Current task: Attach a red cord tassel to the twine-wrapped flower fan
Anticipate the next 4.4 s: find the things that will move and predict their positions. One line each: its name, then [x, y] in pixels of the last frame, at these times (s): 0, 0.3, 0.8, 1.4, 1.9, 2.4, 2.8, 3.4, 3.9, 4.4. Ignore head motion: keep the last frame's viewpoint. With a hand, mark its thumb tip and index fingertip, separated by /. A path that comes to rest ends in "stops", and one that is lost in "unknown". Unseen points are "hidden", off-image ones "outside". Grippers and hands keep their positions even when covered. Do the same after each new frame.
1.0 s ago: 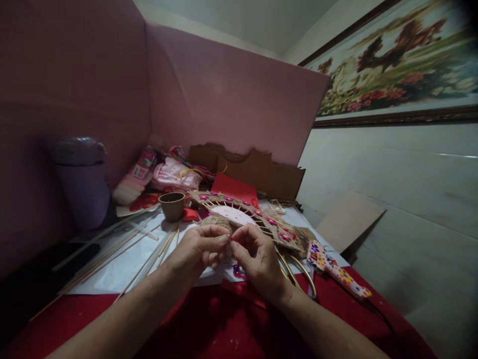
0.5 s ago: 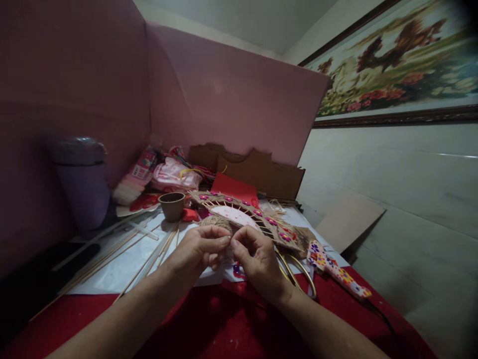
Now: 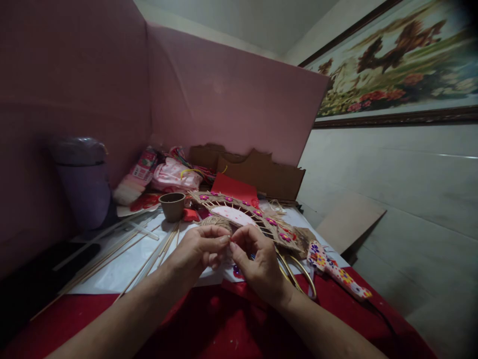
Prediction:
left hand: [234, 239]/[231, 239] [234, 240]/[230, 239] [235, 239]/[232, 242] [235, 238]/[231, 241] [236, 238]/[231, 242] [235, 239]/[234, 227] [231, 242]/[236, 224] [230, 243]/[241, 231] [233, 234]/[225, 222] [233, 231]/[225, 225]

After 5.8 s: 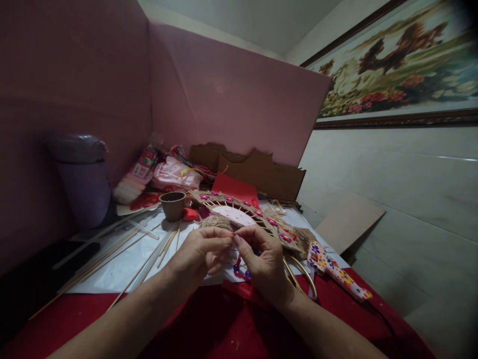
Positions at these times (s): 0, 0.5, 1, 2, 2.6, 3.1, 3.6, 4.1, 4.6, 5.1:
red cord tassel: [238, 269] [237, 271] [236, 271] [236, 272] [238, 269] [242, 267] [241, 268] [241, 261] [245, 254] [243, 257]
left hand: [238, 240]/[235, 241] [237, 234]/[229, 242] [236, 226]/[224, 242] [230, 222]/[225, 239] unknown
right hand: [236, 239]/[234, 243] [234, 241]/[232, 240] [232, 243]/[230, 245] [234, 240]/[233, 245] [238, 235]/[238, 242] [241, 232]/[239, 239] [239, 237]/[235, 241] [237, 229]/[234, 236] [235, 215]/[235, 223] [235, 229]/[232, 232]

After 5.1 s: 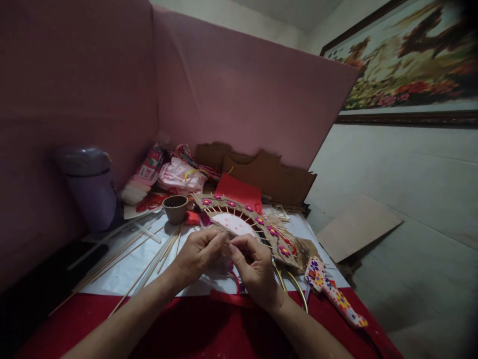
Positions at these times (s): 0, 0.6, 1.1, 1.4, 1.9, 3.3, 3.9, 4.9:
small pearl bead: hidden hidden hidden hidden [210, 227] [228, 245] stops
left hand: [227, 233]/[220, 254] [227, 240]/[224, 254] [227, 242]/[223, 256] [227, 237]/[221, 256] [215, 225]/[213, 224] [232, 245]/[230, 247] stops
right hand: [231, 249]/[228, 251] [232, 252]/[228, 251] [231, 254]/[227, 252] [233, 254]/[229, 255] [237, 251]/[234, 254] [237, 259]/[236, 266] stops

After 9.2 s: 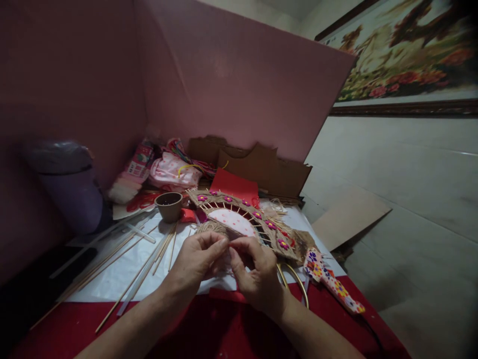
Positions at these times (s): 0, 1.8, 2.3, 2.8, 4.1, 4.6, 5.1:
red cord tassel: [236, 285] hidden [243, 291] [242, 288] [233, 269] stops
small pearl bead: hidden [223, 238] [220, 233] [226, 240] [228, 243] stops
left hand: [232, 238]/[226, 249] [226, 239]/[225, 236] [225, 234]/[225, 235] [231, 242]/[228, 240] [233, 244]/[232, 241] stops

